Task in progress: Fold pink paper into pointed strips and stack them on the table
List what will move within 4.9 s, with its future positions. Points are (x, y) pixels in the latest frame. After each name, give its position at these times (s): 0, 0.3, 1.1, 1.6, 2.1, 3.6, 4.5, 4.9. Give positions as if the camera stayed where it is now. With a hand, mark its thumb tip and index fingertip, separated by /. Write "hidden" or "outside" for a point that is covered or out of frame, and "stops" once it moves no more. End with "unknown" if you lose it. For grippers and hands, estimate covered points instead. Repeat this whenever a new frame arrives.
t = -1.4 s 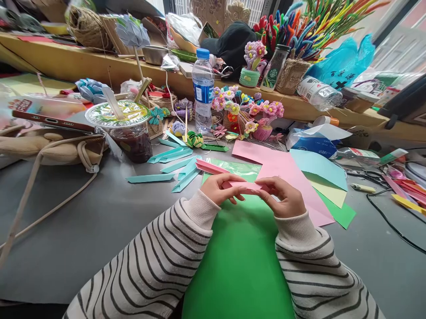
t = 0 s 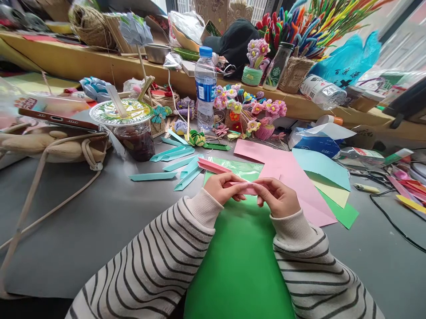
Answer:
pink paper strip with pointed ends: (245, 188) (245, 189) (246, 190) (245, 191) (246, 190) (249, 192) (252, 189) (257, 177)
right hand: (255, 187)/(254, 185) (252, 191)/(252, 188) (253, 190)/(252, 189) (253, 190)/(251, 188) (254, 189)/(252, 188) (255, 188)/(257, 192) (265, 180)/(266, 185) (253, 187)/(252, 189)

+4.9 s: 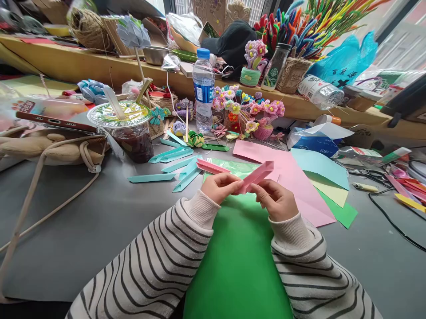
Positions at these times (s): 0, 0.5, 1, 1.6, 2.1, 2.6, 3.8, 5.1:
pink paper strip with pointed ends: (255, 177) (245, 183) (246, 184) (246, 191) (240, 182) (242, 183) (241, 185) (238, 180)
left hand: (246, 184)/(242, 185) (249, 188)/(245, 190) (250, 190)/(244, 192) (253, 194)/(248, 197) (247, 183)/(242, 189) (248, 185)/(242, 192) (248, 187)/(241, 194) (247, 183)/(245, 186)
right hand: (252, 187)/(251, 189) (250, 190)/(251, 194) (247, 192)/(251, 196) (252, 185)/(251, 190) (253, 184)/(248, 194) (245, 191)/(245, 199) (250, 194)/(249, 204) (245, 192)/(244, 198)

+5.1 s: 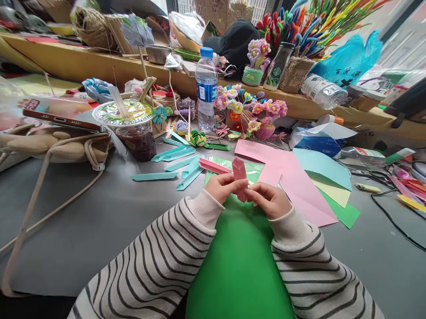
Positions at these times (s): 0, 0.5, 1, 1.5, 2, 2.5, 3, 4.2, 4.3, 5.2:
pink paper strip with pointed ends: (240, 179) (244, 185) (244, 186) (251, 191) (249, 190) (250, 188) (255, 176) (198, 156) (178, 145) (212, 166)
left hand: (250, 182)/(248, 185) (247, 179)/(244, 179) (251, 187)/(249, 186) (251, 187)/(249, 185) (250, 184)/(249, 185) (245, 178)/(244, 183) (239, 166)/(245, 186) (202, 154)/(203, 156) (184, 147)/(186, 142) (221, 181)/(221, 171)
right hand: (247, 192)/(246, 197) (256, 187)/(255, 189) (255, 190)/(251, 191) (263, 191)/(259, 194) (256, 190)/(254, 193) (262, 186)/(261, 192) (273, 184)/(269, 180) (254, 187)/(252, 202) (253, 187)/(251, 202) (268, 190)/(271, 175)

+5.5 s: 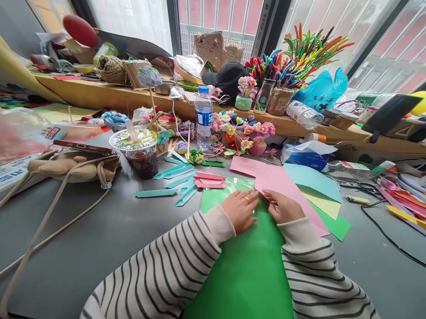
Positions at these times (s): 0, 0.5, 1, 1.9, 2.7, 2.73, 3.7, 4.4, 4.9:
pink rectangular paper piece: (261, 188) (258, 193) (247, 205) (239, 209) (242, 212) (242, 212) (238, 214) (239, 203) (245, 216)
clear plastic ruler: (276, 206) (288, 204) (295, 209) (296, 213) stops
left hand: (255, 219)/(258, 202) (261, 231)/(258, 198) (243, 212)/(244, 199) (231, 206)/(233, 196) (236, 205)/(244, 199) (236, 205)/(244, 200) (237, 216)/(239, 205) (248, 193)/(242, 191) (256, 207)/(250, 203)
right hand: (273, 203)/(262, 191) (271, 202)/(263, 197) (253, 206)/(255, 201) (251, 212)/(247, 200) (246, 209)/(242, 206) (246, 209)/(242, 206) (240, 219)/(243, 214) (240, 212)/(244, 207) (249, 200)/(247, 198)

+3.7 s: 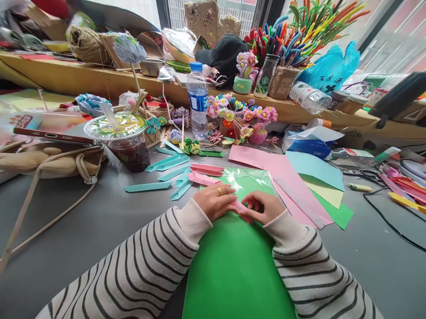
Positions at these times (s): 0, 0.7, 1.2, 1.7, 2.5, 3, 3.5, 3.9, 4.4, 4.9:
pink rectangular paper piece: (238, 207) (238, 194) (243, 208) (246, 213) (251, 216) (248, 201) (246, 196) (242, 189) stops
left hand: (236, 209)/(238, 197) (249, 185)/(242, 183) (257, 199)/(251, 195) (256, 199)/(257, 200) (255, 199)/(257, 205) (246, 188)/(249, 191) (246, 187)/(248, 194) (246, 189)/(249, 196) (247, 189)/(249, 193) (247, 188)/(249, 191)
right hand: (240, 211)/(243, 206) (240, 204)/(244, 199) (250, 192)/(247, 190) (255, 189)/(250, 190) (256, 191)/(250, 195) (251, 196)/(247, 181) (249, 199)/(246, 183) stops

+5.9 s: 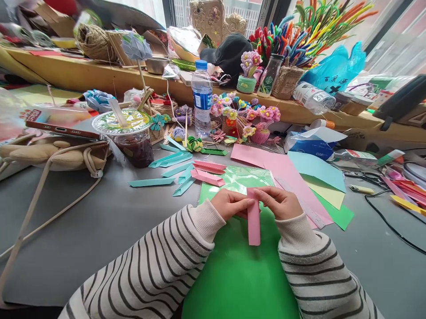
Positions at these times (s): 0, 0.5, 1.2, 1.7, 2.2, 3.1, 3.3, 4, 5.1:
pink rectangular paper piece: (254, 216) (253, 217) (250, 206) (248, 203) (246, 197) (246, 196) (246, 196) (246, 193) (247, 185)
left hand: (257, 202)/(260, 209) (257, 202)/(260, 207) (252, 194)/(252, 197) (250, 192)/(249, 195) (245, 186)/(245, 191) (245, 185)/(243, 188) (245, 185)/(244, 188) (247, 188)/(243, 192) (251, 194)/(246, 196)
right hand: (255, 192)/(251, 192) (254, 192)/(251, 192) (252, 193)/(249, 194) (248, 194)/(249, 200) (247, 194)/(246, 201) (246, 195)/(246, 205) (245, 196)/(246, 207) (246, 194)/(246, 203) (250, 192)/(253, 200)

